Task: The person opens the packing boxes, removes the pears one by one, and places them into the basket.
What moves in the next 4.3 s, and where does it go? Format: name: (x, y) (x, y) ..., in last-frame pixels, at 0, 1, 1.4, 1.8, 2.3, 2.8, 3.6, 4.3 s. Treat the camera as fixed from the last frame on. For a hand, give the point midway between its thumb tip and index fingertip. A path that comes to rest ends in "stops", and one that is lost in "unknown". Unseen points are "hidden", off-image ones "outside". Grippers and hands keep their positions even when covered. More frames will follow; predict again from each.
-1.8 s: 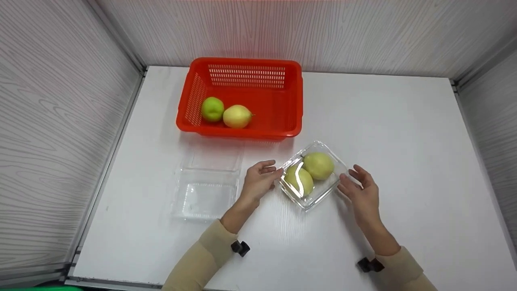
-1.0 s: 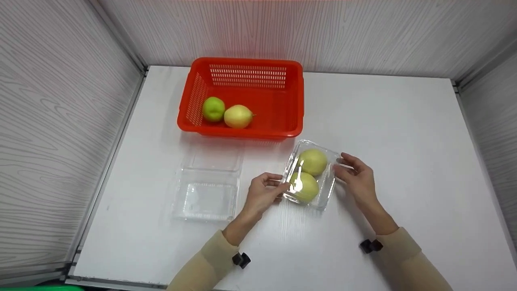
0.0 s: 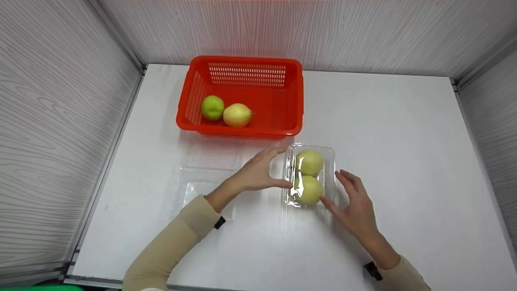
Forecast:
yellow pear: (309, 162) (307, 160) (303, 162) (300, 166) (298, 171) stops
yellow pear: (308, 190) (311, 189) (320, 186) (324, 181) (326, 175) stops
left hand: (286, 163) (289, 164) (286, 171) (283, 182) (284, 191) (282, 183) (272, 177) (280, 178)
right hand: (324, 181) (321, 193) (334, 184) (340, 172) (337, 160) (339, 157) (298, 187) (287, 186)

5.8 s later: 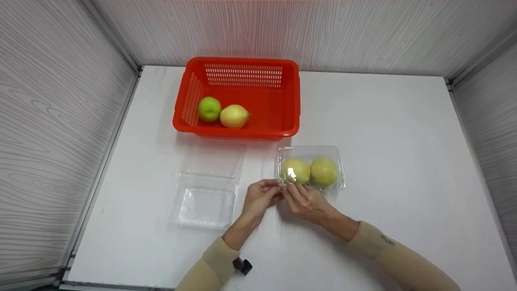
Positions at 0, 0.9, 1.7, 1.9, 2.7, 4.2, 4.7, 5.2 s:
clear plastic clamshell box: (311, 169) (309, 168) (305, 167) (304, 166) (302, 168) stops
yellow pear: (296, 172) (294, 171) (291, 169) (290, 169) (287, 168) stops
yellow pear: (324, 171) (322, 170) (318, 168) (317, 169) (315, 170) stops
left hand: (277, 182) (276, 179) (276, 183) (286, 188) (309, 187) (308, 189) (299, 189) (268, 179)
right hand: (283, 185) (303, 185) (325, 182) (323, 183) (317, 185) (326, 182) (329, 180) (334, 176)

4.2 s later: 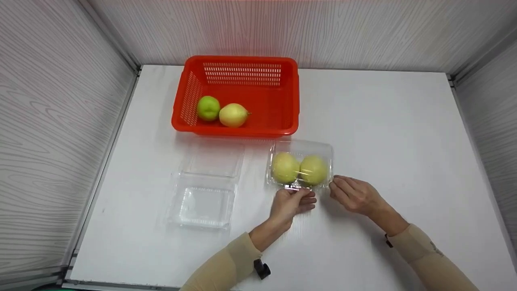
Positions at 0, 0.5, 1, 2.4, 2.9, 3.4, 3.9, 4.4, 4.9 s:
yellow pear: (285, 168) (285, 170) (284, 170) (285, 181) stops
yellow pear: (313, 170) (313, 171) (313, 171) (315, 180) stops
left hand: (307, 187) (299, 188) (268, 178) (266, 180) (267, 172) (272, 174) (273, 173) (273, 169) (273, 166)
right hand: (325, 180) (329, 178) (333, 175) (337, 176) (338, 175) (337, 175) (339, 174) (341, 170) (333, 171)

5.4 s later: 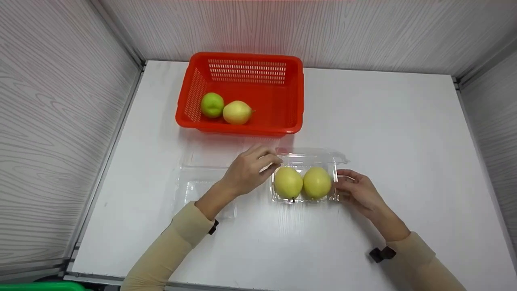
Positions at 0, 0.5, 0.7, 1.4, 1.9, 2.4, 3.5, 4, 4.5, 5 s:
clear plastic clamshell box: (305, 175) (303, 179) (302, 180) (295, 186) (295, 188) (294, 192) (296, 187) stops
yellow pear: (288, 183) (285, 196) (283, 199) (279, 214) (280, 213) stops
yellow pear: (317, 183) (315, 196) (313, 201) (309, 214) (310, 210) stops
left hand: (276, 160) (276, 143) (275, 138) (267, 136) (263, 138) (265, 143) (278, 184) (276, 203) (282, 211) (285, 211)
right hand: (330, 175) (326, 189) (324, 195) (322, 209) (321, 202) (322, 203) (322, 195) stops

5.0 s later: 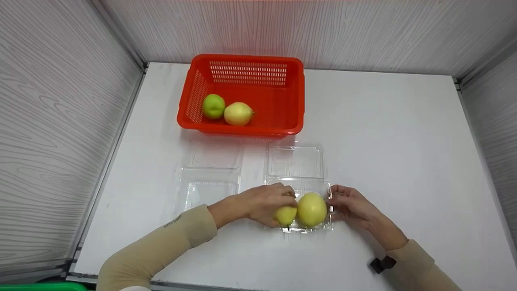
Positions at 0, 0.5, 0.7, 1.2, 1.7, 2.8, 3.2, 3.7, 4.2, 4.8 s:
yellow pear: (284, 211) (283, 207) (283, 202) (281, 175) (276, 131) (270, 107) (270, 112) (269, 114) stops
left hand: (286, 212) (284, 208) (284, 202) (282, 175) (279, 131) (273, 106) (271, 110) (272, 105) (284, 102) (310, 150)

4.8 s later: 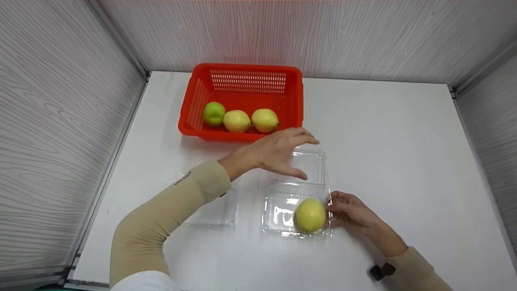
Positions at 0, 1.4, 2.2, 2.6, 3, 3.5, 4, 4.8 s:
yellow pear: (310, 216) (312, 218) (312, 219) (310, 218) (310, 214) (309, 193) (296, 149) (254, 102)
left hand: (309, 156) (312, 216) (312, 220) (311, 219) (310, 215) (308, 193) (295, 148) (256, 100)

